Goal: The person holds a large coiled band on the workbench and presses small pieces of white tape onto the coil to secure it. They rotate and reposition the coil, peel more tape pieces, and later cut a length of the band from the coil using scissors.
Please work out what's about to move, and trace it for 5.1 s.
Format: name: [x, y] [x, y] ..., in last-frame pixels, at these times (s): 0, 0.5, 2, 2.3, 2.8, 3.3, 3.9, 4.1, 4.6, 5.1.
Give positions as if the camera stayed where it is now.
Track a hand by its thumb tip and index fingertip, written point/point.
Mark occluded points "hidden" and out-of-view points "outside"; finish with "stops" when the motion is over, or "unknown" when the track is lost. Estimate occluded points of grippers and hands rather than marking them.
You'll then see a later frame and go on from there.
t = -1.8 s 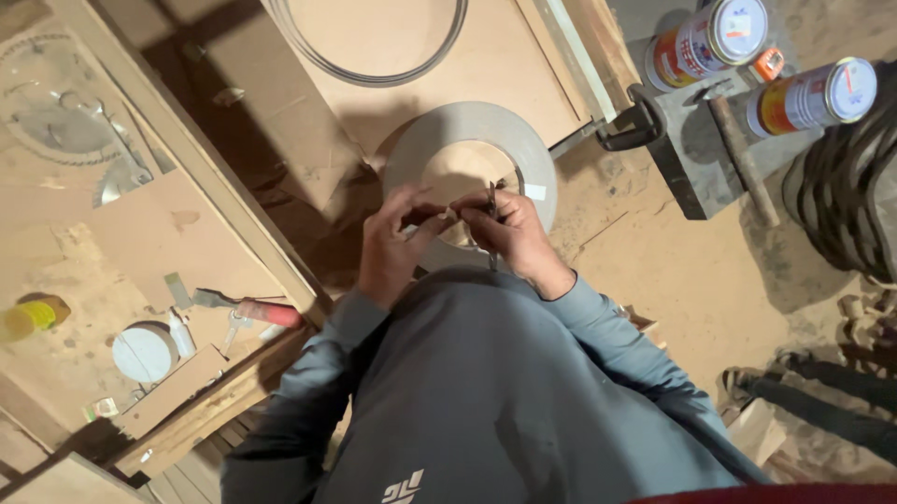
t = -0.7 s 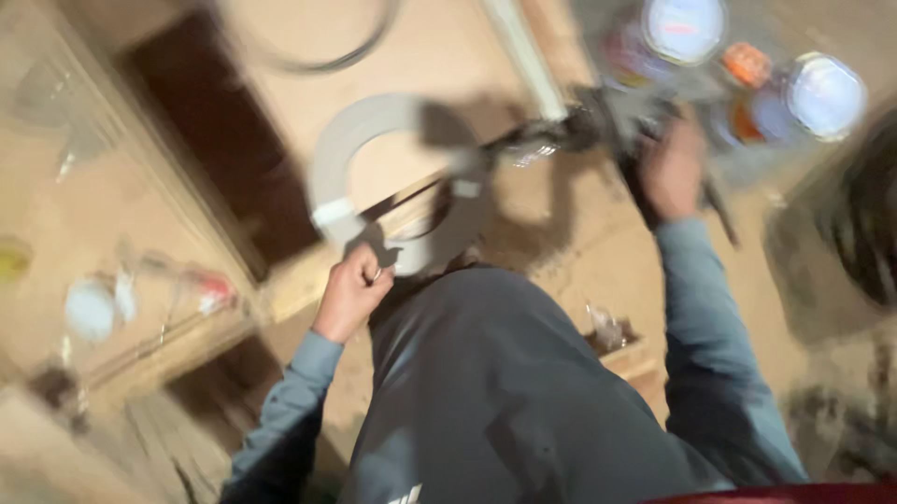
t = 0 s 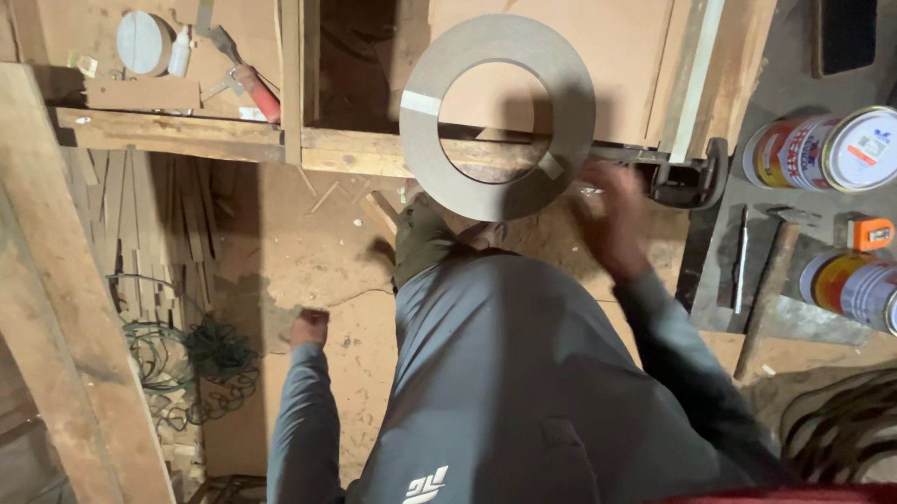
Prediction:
large grey edge-banding coil: [496, 119] [500, 120] [530, 128] [529, 123] [521, 114] [519, 107] [508, 102] [503, 104] [512, 101] [518, 101]
flat metal cutting blade: [740, 259] [740, 259] [740, 259] [740, 259] [749, 256] [759, 267] [606, 130] [577, 122] [527, 177] [523, 177]
white tape strip: [421, 104] [421, 104] [558, 85] [554, 83] [546, 54] [541, 45] [527, 42] [521, 43] [521, 46] [513, 58]
left hand: [332, 293]/[311, 284] [368, 227]/[349, 178] [504, 93]/[497, 51] [501, 92]/[506, 48] [499, 66]/[514, 22] [501, 55]/[501, 14] [494, 42]/[501, 20] [487, 43]/[495, 23] [488, 70]/[496, 26] [481, 106]/[499, 43]
right hand: [567, 201]/[582, 173] [469, 210]/[449, 182] [717, 223]/[735, 221] [715, 276]/[749, 270] [733, 266]/[749, 271] [750, 271]/[753, 281] [590, 144]/[595, 130] [553, 137]/[563, 126] [517, 130]/[496, 113] [508, 124]/[479, 102]

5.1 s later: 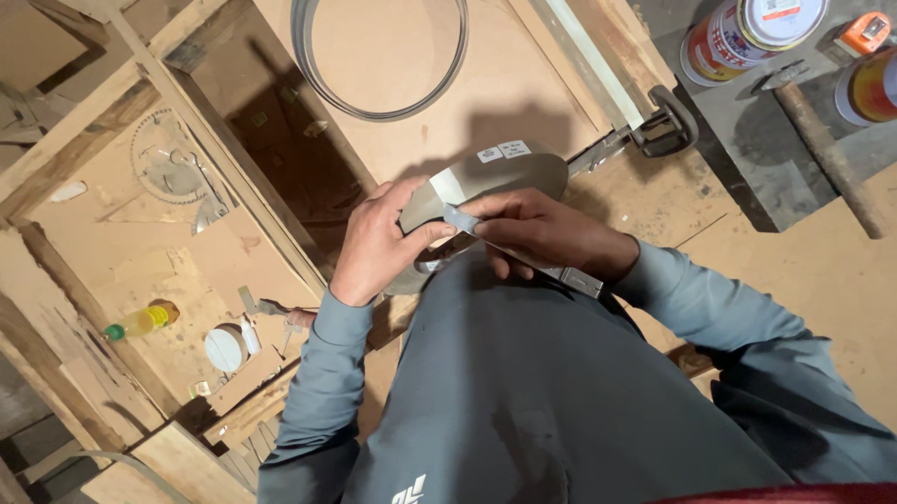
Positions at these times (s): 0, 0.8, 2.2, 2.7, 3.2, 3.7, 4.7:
flat metal cutting blade: [521, 252] [524, 257] [573, 185] [572, 174] [465, 173] [465, 174] [469, 180]
white tape strip: [447, 188] [445, 198] [438, 191] [426, 175] [425, 180] [424, 180] [429, 188]
left hand: [453, 231]/[431, 182] [454, 238]/[429, 196] [443, 211]/[411, 187] [429, 201]/[397, 163] [427, 201]/[396, 171] [428, 200]/[400, 172] [459, 227]/[403, 177]
right hand: [480, 230]/[449, 228] [480, 235]/[451, 230] [585, 211]/[567, 179] [580, 196]/[566, 173] [500, 182]/[471, 165] [490, 186]/[481, 178] [493, 189]/[474, 166]

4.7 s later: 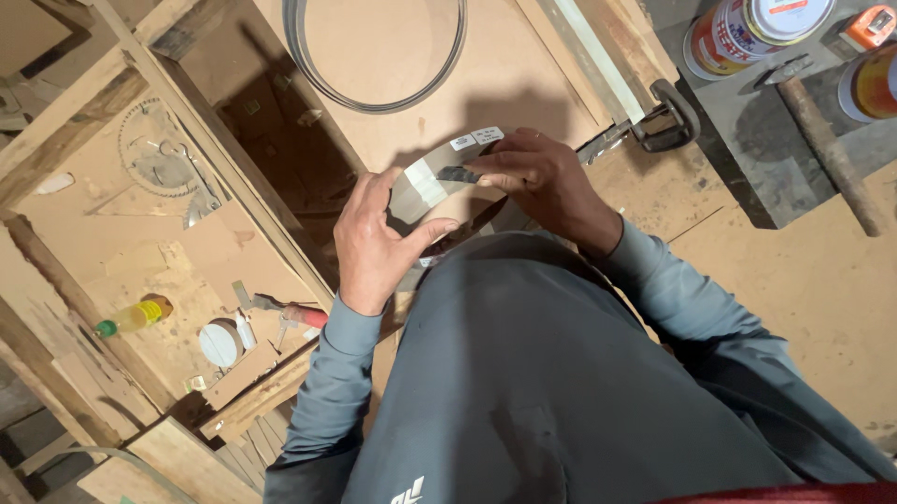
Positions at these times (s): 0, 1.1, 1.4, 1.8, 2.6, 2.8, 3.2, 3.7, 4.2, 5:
flat metal cutting blade: [465, 175] [509, 148] [510, 152] [506, 152] [510, 148] [510, 149] [512, 144] [510, 148] stops
white tape strip: [425, 182] [427, 172] [426, 171] [425, 169] [429, 168] [429, 164] [432, 170] [429, 168] [430, 175] [415, 181]
left hand: [455, 223]/[399, 171] [439, 188]/[407, 177] [441, 183]/[427, 183] [434, 180]/[426, 183] [446, 186]/[420, 173] [435, 173]/[425, 178] [415, 175]/[403, 172] [432, 170]/[423, 169] [418, 174]/[416, 173] [407, 170]/[398, 164]
right hand: [490, 183]/[470, 160] [491, 183]/[500, 136] [490, 187]/[501, 147] [488, 187]/[499, 144] [493, 181]/[505, 143] [490, 181]/[505, 140] [494, 179]/[506, 139] [491, 181]/[503, 139] [493, 182]/[504, 140] [487, 192]/[497, 153]

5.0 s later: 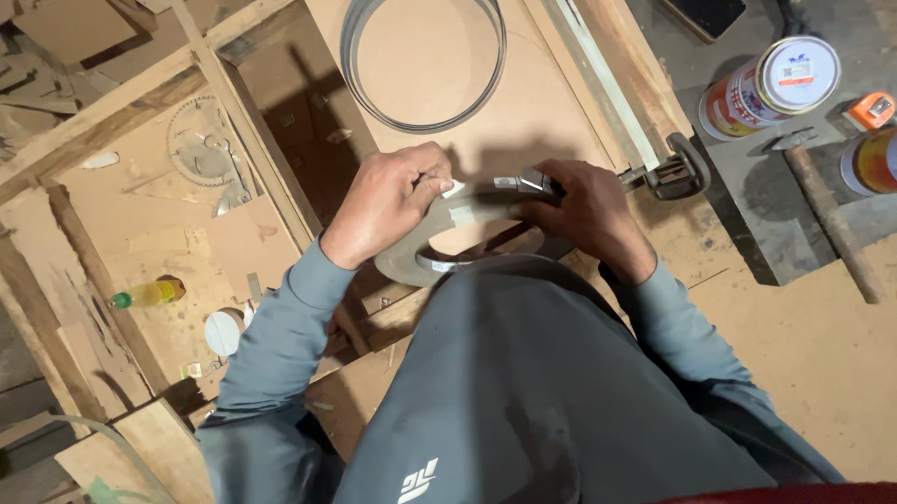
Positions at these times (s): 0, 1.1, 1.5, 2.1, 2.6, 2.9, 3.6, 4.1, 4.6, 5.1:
large grey edge-banding coil: [474, 228] [474, 263] [465, 272] [452, 274] [446, 259] [459, 265] [470, 267] [466, 236] [461, 234] [457, 234]
flat metal cutting blade: [537, 182] [557, 239] [505, 277] [484, 266] [493, 249] [496, 263] [511, 270] [546, 273] [501, 230] [485, 227]
white tape strip: [454, 193] [459, 237] [456, 243] [446, 230] [452, 217] [457, 214] [488, 234] [455, 225] [445, 222] [437, 218]
left hand: [449, 182]/[441, 177] [449, 218]/[448, 215] [448, 222]/[451, 223] [433, 196]/[448, 207] [439, 235]/[457, 239] [468, 231]/[473, 240] [496, 245]/[479, 251] [455, 252]/[456, 266] [444, 225]/[457, 243] [441, 210]/[468, 228]
right hand: [515, 215]/[528, 181] [542, 257]/[531, 226] [523, 280]/[493, 244] [502, 262]/[493, 243] [507, 253]/[486, 233] [513, 255]/[498, 238] [526, 258]/[498, 236] [536, 249]/[545, 233] [478, 247]/[482, 221] [464, 235]/[460, 225]

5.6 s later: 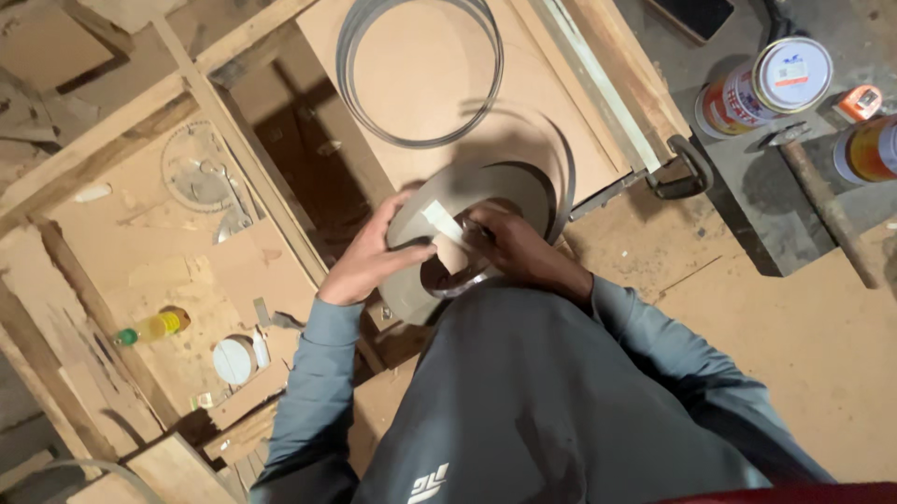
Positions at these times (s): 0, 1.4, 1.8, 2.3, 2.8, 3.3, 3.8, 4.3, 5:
large grey edge-banding coil: [465, 238] [458, 235] [457, 234] [462, 223] [510, 239] [494, 175] [525, 197] [494, 209] [498, 202]
flat metal cutting blade: [479, 231] hidden [720, 261] [753, 285] [747, 282] [714, 248] [680, 213] [645, 177] [659, 272]
white tape strip: [443, 221] [524, 216] [672, 257] [717, 266] [715, 246] [588, 261] [637, 143] [622, 168] [642, 226]
left hand: [430, 250]/[422, 195] [414, 223]/[413, 219] [403, 215]/[409, 211] [422, 248]/[401, 227] [492, 312]/[482, 278] [461, 220]/[430, 183] [474, 264]/[478, 219] [457, 276]/[475, 264] [538, 325]/[546, 283]
right hand: [469, 236]/[468, 230] [565, 225]/[564, 222] [691, 254]/[696, 256] [735, 262]/[732, 267] [726, 249]/[722, 252] [597, 280]/[599, 255] [633, 162]/[657, 143] [617, 185]/[638, 165] [635, 235]/[649, 234]

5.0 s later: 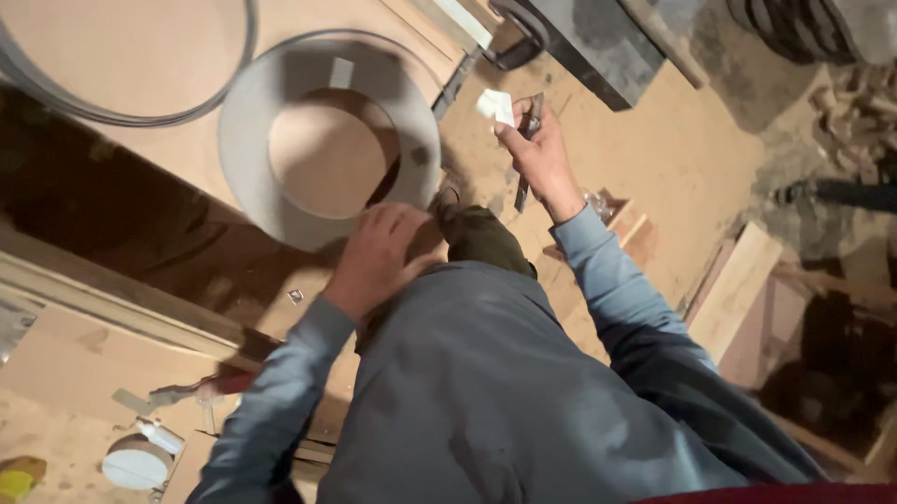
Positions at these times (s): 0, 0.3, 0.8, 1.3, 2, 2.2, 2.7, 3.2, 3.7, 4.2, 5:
large grey edge-banding coil: [331, 146] [331, 146] [331, 146] [331, 146] [331, 146] [331, 146] [331, 146] [331, 146] [335, 150] [380, 158] [391, 166]
flat metal cutting blade: [528, 151] [544, 195] [546, 197] [576, 184] [571, 156] [552, 150] [546, 142] [532, 145] [537, 131] [539, 151] [538, 167]
white tape strip: [495, 108] [504, 151] [491, 185] [517, 171] [470, 156] hidden hidden hidden hidden hidden hidden
left hand: [439, 259]/[427, 215] [507, 222]/[506, 201] [498, 181]/[496, 181] [525, 170]/[521, 153] [507, 191]/[473, 153] [479, 201]/[462, 214] [453, 191]/[425, 181] [471, 183]/[427, 169] [491, 182]/[482, 164] [539, 214]/[511, 167] [543, 217]/[533, 175]
right hand: [492, 122]/[505, 114] [520, 176]/[514, 167] [532, 204]/[520, 183] [537, 143]/[521, 135] [551, 125]/[542, 112] [540, 156]/[537, 153] [544, 167]/[562, 173] [545, 154]/[539, 162] [548, 142]/[530, 139] [546, 160]/[531, 149] [535, 188]/[530, 166]

